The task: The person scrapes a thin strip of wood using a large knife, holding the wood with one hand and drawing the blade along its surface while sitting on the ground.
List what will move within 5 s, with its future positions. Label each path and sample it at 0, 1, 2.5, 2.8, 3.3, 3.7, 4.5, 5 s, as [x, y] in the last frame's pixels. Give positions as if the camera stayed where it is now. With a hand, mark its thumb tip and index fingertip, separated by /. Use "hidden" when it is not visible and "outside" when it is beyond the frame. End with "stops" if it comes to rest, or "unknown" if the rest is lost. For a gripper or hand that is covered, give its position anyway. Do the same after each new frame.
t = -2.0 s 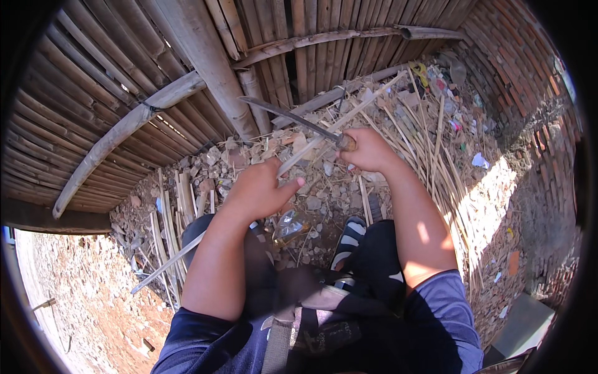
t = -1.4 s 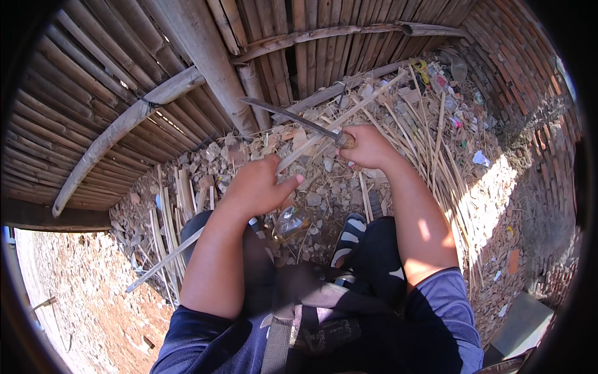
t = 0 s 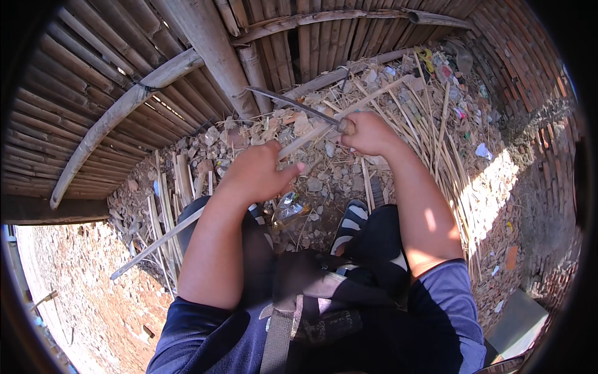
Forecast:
large knife with wooden handle: [306, 108] [314, 81] [325, 74] [291, 105] [286, 110] [288, 100] [305, 96] [301, 102]
long thin wood strip: [284, 152] [283, 139] [280, 141] [278, 141] [282, 142] stops
left hand: [300, 169]/[274, 162] [300, 152]/[276, 147] [297, 154]/[274, 150] [295, 154]/[273, 151] [299, 155]/[275, 152] stops
right hand: [342, 143]/[345, 127] [340, 128]/[342, 118] [350, 123]/[352, 111] [338, 135]/[340, 121] [336, 138]/[338, 125] [334, 138]/[338, 125] [343, 130]/[343, 114] [343, 132]/[343, 116]

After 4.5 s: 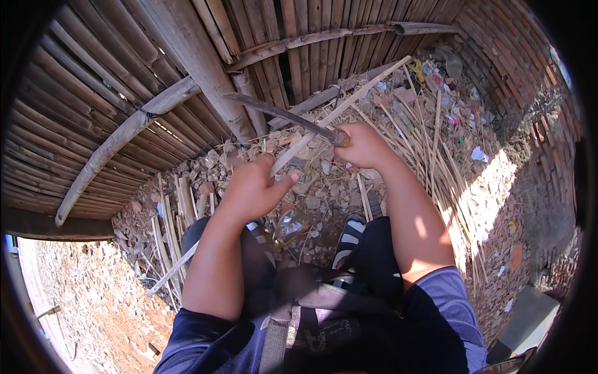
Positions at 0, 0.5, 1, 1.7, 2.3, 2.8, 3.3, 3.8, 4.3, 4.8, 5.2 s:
large knife with wooden handle: [296, 119] [292, 125] [299, 109] [307, 108] [315, 97] [316, 100] [313, 102] [318, 99] [319, 94] [320, 92] [295, 118]
right hand: [334, 148]/[333, 134] [334, 150]/[333, 135] [337, 145]/[339, 130] [340, 145]/[343, 132] [342, 140]/[347, 126] [346, 142]/[349, 128] [345, 142]/[350, 129] [347, 139]/[352, 128] [345, 139]/[350, 128] [347, 135]/[349, 122] [333, 149]/[335, 135]

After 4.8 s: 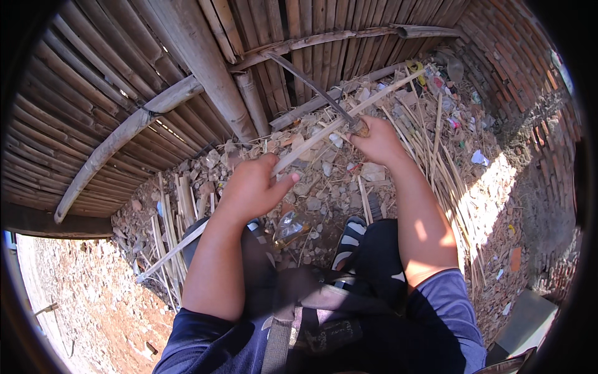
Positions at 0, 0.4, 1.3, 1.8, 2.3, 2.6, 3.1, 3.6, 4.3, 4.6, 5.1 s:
large knife with wooden handle: [323, 93] [297, 119] [305, 104] [305, 110] [304, 113] [305, 117] [305, 117] [302, 126] [302, 129] [301, 132] [297, 137]
right hand: [349, 138]/[352, 124] [335, 151]/[337, 137] [337, 145]/[341, 135] [339, 147]/[342, 134] [339, 148]/[343, 137] [339, 149]/[343, 139] [338, 152]/[340, 138] [335, 157]/[337, 141] [334, 159]/[337, 143] stops

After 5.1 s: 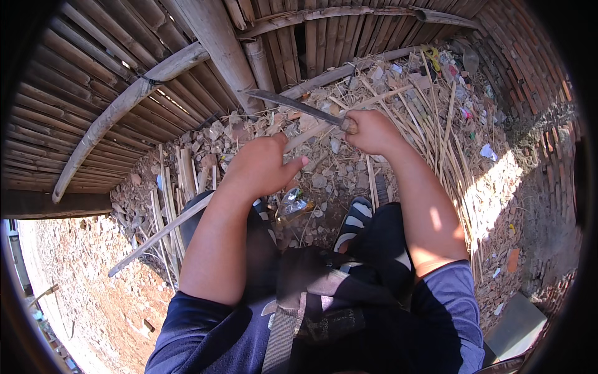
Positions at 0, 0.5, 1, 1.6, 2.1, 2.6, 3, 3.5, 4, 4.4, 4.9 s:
large knife with wooden handle: [307, 109] [312, 103] [318, 94] [306, 89] [368, 35] [344, 33] [301, 63] [298, 75] [301, 83] [304, 86] [305, 87]
long thin wood strip: [289, 146] [289, 143] [286, 142] [279, 124] [272, 114] [270, 108] [277, 111] [281, 120] [281, 124] [283, 126] [283, 129]
left hand: [305, 161]/[279, 153] [305, 159]/[281, 150] [306, 153]/[280, 147] [286, 128]/[272, 133] [278, 120]/[266, 125] [275, 115]/[260, 118] [281, 118]/[266, 117] [287, 126]/[273, 125] [286, 131]/[271, 128] [290, 135]/[274, 131] [295, 142]/[275, 135]
right hand: [347, 138]/[348, 121] [347, 135]/[348, 118] [352, 130]/[360, 117] [349, 125]/[357, 112] [362, 97]/[371, 94] [357, 97]/[367, 96] [347, 115]/[354, 103] [345, 116]/[353, 107] [344, 120]/[351, 109] stops

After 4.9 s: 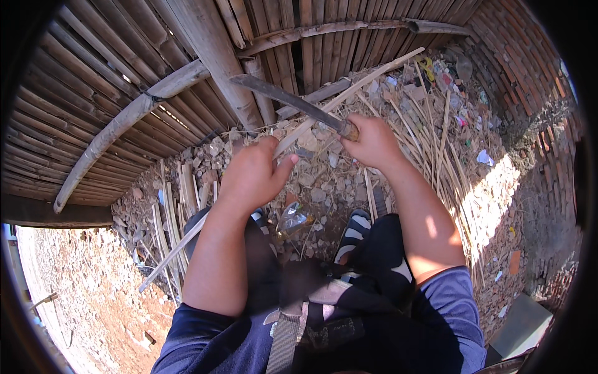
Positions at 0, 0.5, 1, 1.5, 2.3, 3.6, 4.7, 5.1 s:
large knife with wooden handle: [303, 105] [303, 105] [302, 106] [299, 111] [292, 122] [287, 109] [284, 115] [318, 97]
right hand: [343, 139]/[347, 127] [340, 139]/[346, 128] [340, 139]/[345, 127] [335, 143]/[343, 131] [331, 150]/[338, 135] [337, 144]/[339, 125] [333, 146]/[335, 129] [349, 135]/[353, 124]

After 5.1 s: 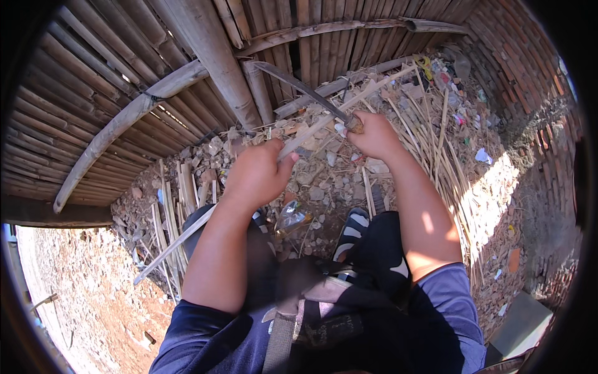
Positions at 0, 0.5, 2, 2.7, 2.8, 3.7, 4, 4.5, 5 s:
large knife with wooden handle: [315, 96] [312, 95] [298, 114] [298, 118] [299, 119] [295, 123] stops
left hand: [293, 156]/[280, 155] [294, 156]/[278, 154] [299, 162]/[278, 158] [298, 164]/[278, 158] [298, 164]/[277, 158] [297, 169]/[274, 162] [297, 170]/[273, 163] [296, 173]/[274, 164] [291, 162]/[272, 163]
right hand: [346, 134]/[350, 123] [346, 132]/[352, 120] [337, 145]/[340, 129] [335, 147]/[340, 130] [334, 147]/[341, 132] [330, 152]/[335, 133] stops

